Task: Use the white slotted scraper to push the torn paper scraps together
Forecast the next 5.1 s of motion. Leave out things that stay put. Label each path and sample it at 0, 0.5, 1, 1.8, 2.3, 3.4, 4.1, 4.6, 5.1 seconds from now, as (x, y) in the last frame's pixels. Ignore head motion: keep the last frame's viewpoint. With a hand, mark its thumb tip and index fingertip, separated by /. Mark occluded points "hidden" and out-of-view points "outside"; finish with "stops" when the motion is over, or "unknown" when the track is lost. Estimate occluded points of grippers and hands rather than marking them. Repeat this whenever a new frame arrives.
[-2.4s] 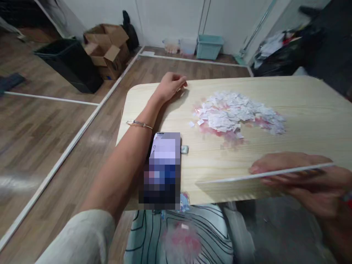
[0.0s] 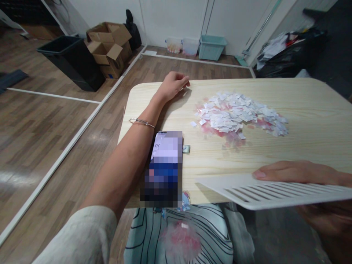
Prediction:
white slotted plastic scraper: (275, 192) (268, 204) (269, 210) (267, 192) (266, 191) (250, 179) (247, 178) stops
right hand: (291, 191)/(266, 185) (278, 200)/(262, 192) (279, 204)/(261, 196) (266, 181)/(264, 190) (269, 183)/(264, 194) (266, 174)/(266, 189) stops

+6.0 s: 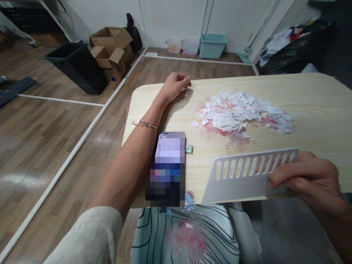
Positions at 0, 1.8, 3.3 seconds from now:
white slotted plastic scraper: (250, 177) (298, 151) hidden
right hand: (273, 173)/(273, 189) (328, 147)/(308, 151) unknown

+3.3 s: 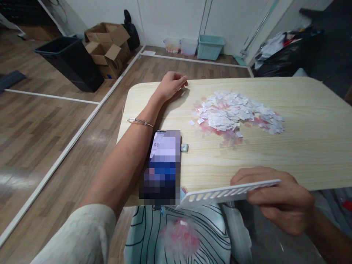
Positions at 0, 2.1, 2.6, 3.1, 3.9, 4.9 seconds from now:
white slotted plastic scraper: hidden (220, 190) (245, 188) (250, 218) (273, 153) (260, 178)

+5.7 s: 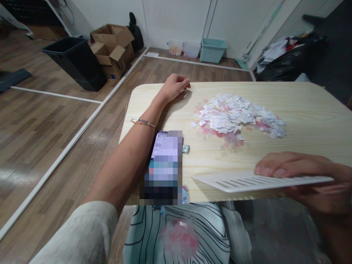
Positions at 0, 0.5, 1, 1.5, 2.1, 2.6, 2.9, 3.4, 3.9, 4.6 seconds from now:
white slotted plastic scraper: (260, 182) (260, 180) (256, 179) (257, 181) (255, 177) (246, 178) (247, 179) (258, 141) (248, 148) (250, 151)
right hand: (275, 185)/(276, 175) (268, 180)/(277, 177) (262, 176)/(270, 173) (274, 179)/(267, 171) (268, 174)/(264, 168) (256, 174)/(246, 175) (258, 174)/(248, 174) (252, 157)/(252, 151) (247, 161)/(244, 156) (247, 161)/(248, 165)

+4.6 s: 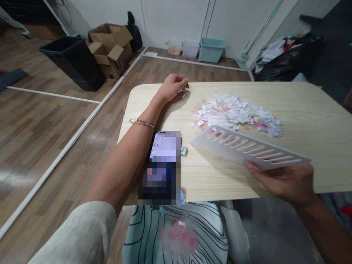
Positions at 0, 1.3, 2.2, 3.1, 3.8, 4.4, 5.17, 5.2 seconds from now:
white slotted plastic scraper: (246, 150) (235, 155) (232, 149) (229, 153) (259, 148) (246, 170) (235, 173) (235, 175)
right hand: (244, 160)/(245, 164) (241, 171)/(249, 185) (243, 163)/(242, 152) (238, 170)/(238, 172) (274, 147)/(273, 129) (264, 164)/(263, 154) (250, 166)/(247, 162) (250, 167)/(247, 164)

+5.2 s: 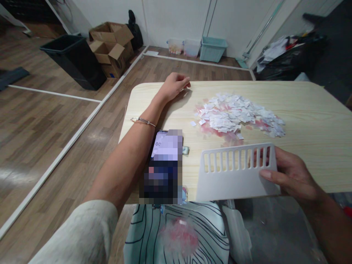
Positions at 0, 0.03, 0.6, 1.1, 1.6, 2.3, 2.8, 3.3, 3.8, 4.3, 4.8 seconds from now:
white slotted plastic scraper: (238, 173) (238, 175) (236, 180) (241, 179) (243, 177) (243, 171) (244, 172) (242, 170) (240, 163) stops
right hand: (254, 166)/(250, 161) (254, 167)/(251, 163) (251, 167)/(255, 172) (258, 165)/(260, 172) (261, 164)/(260, 168) (259, 159)/(258, 160) (259, 159)/(259, 161) (255, 154)/(256, 158) (253, 153)/(253, 152) (254, 151)/(255, 155) (255, 151)/(254, 153)

